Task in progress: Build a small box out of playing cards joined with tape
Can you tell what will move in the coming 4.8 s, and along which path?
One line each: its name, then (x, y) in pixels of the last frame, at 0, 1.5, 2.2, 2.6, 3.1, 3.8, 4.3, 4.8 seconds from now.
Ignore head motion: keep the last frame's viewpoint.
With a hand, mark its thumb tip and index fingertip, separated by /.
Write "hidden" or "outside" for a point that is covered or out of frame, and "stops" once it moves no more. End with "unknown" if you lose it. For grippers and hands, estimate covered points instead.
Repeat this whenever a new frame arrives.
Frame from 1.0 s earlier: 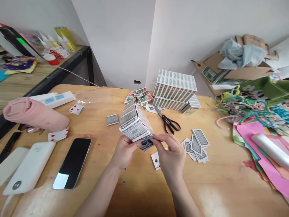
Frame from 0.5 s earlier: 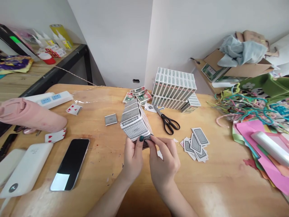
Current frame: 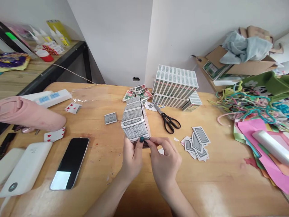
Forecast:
box made of playing cards: (135, 121) (138, 121) (135, 119) (135, 118) (137, 118) (128, 118) (127, 119) (129, 121)
left hand: (141, 138)/(140, 136) (134, 145)/(132, 149) (140, 140)/(140, 139) (142, 140)/(141, 137) (142, 138)/(141, 135) (134, 130)/(131, 127) (135, 130)/(133, 124) (139, 139)/(137, 133)
right hand: (151, 139)/(150, 141) (150, 140)/(149, 141) (146, 141)/(147, 141) (150, 140)/(146, 142) (148, 139)/(146, 141) (144, 140)/(143, 138) (140, 140)/(143, 137) (146, 137)/(148, 132)

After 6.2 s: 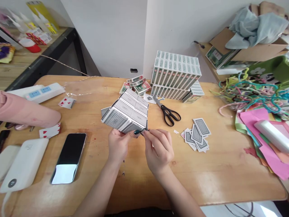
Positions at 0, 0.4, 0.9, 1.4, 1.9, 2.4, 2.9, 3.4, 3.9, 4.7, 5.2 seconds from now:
box made of playing cards: (126, 113) (128, 113) (129, 112) (129, 113) (128, 114) (129, 113) (130, 114) (130, 114) (131, 114) (133, 112) (133, 111)
left hand: (140, 132)/(134, 128) (139, 133)/(134, 128) (140, 134)/(132, 128) (140, 137)/(134, 130) (142, 130)/(136, 125) (141, 134)/(134, 129) (143, 133)/(137, 128) (144, 135)/(138, 130) (143, 136)/(137, 130) (144, 133)/(139, 128) (143, 131)/(140, 126)
right hand: (148, 134)/(143, 133) (149, 135)/(142, 134) (150, 134)/(143, 136) (151, 135)/(143, 137) (149, 136)/(145, 132) (151, 133)/(146, 135) (151, 134)/(146, 132) (153, 131)/(148, 134) (152, 132)/(147, 136) (154, 129)/(149, 133) (153, 132)/(146, 135)

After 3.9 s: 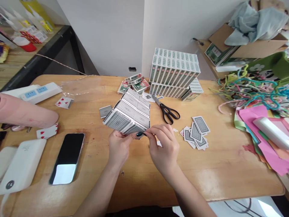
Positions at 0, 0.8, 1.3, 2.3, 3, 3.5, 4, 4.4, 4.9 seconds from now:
box made of playing cards: (129, 113) (130, 111) (131, 110) (142, 108) (143, 108) (144, 111) (143, 107) (143, 115) (143, 119)
left hand: (141, 135)/(136, 129) (143, 132)/(137, 127) (142, 130)/(138, 125) (135, 122)/(139, 131) (136, 116)/(139, 127) (139, 118)/(142, 125) (148, 128)/(148, 126) (150, 123)/(149, 125) (146, 120)/(143, 128)
right hand: (150, 131)/(145, 135) (152, 128)/(147, 131) (152, 131)/(144, 134) (150, 121)/(152, 127) (147, 119)/(153, 133) (142, 129)/(151, 132) unknown

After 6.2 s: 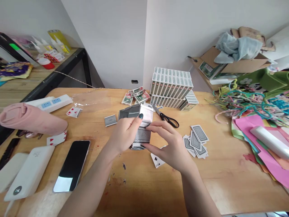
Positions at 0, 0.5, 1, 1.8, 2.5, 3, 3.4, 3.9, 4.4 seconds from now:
box made of playing cards: (138, 124) (136, 124) (132, 124) (131, 123) (129, 124) (128, 124) (128, 125) (125, 129) (124, 133)
left hand: (142, 118)/(136, 132) (141, 120)/(137, 133) (146, 125)/(142, 138) (144, 133)/(137, 141) unknown
right hand: (146, 144)/(146, 130) (146, 145)/(148, 129) (146, 147)/(148, 135) (143, 145)/(145, 132) (144, 145)/(146, 133) (144, 145)/(145, 133) (145, 145)/(146, 133) (150, 143)/(148, 132) (153, 142)/(149, 134)

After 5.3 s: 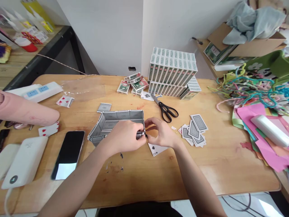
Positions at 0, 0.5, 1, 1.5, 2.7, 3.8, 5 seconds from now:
box made of playing cards: (117, 125) (117, 125) (127, 117) (128, 119) (129, 116) (129, 114) (132, 113)
left hand: (142, 136)/(138, 138) (142, 134)/(139, 137) (135, 141)/(143, 136) (136, 146)/(142, 142) (140, 138)/(147, 134) stops
right hand: (147, 138)/(145, 126) (147, 137)/(145, 124) (144, 139)/(148, 126) (144, 145)/(146, 133) (145, 139)/(148, 127) (145, 137)/(148, 129) (146, 136)/(150, 131)

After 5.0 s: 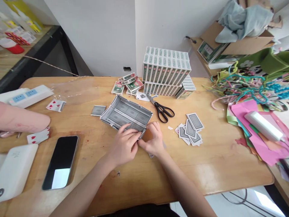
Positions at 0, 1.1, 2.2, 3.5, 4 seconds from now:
box made of playing cards: (126, 116) (126, 113) (126, 112) (126, 109) (128, 109)
left hand: (136, 140)/(144, 135) (134, 135)/(141, 132) (134, 129)/(141, 126) (132, 125)/(137, 123) (131, 126)/(137, 122)
right hand: (142, 138)/(146, 133) (141, 135)/(143, 131) (141, 131)/(143, 125) (139, 129)/(141, 123) (136, 133)/(143, 121)

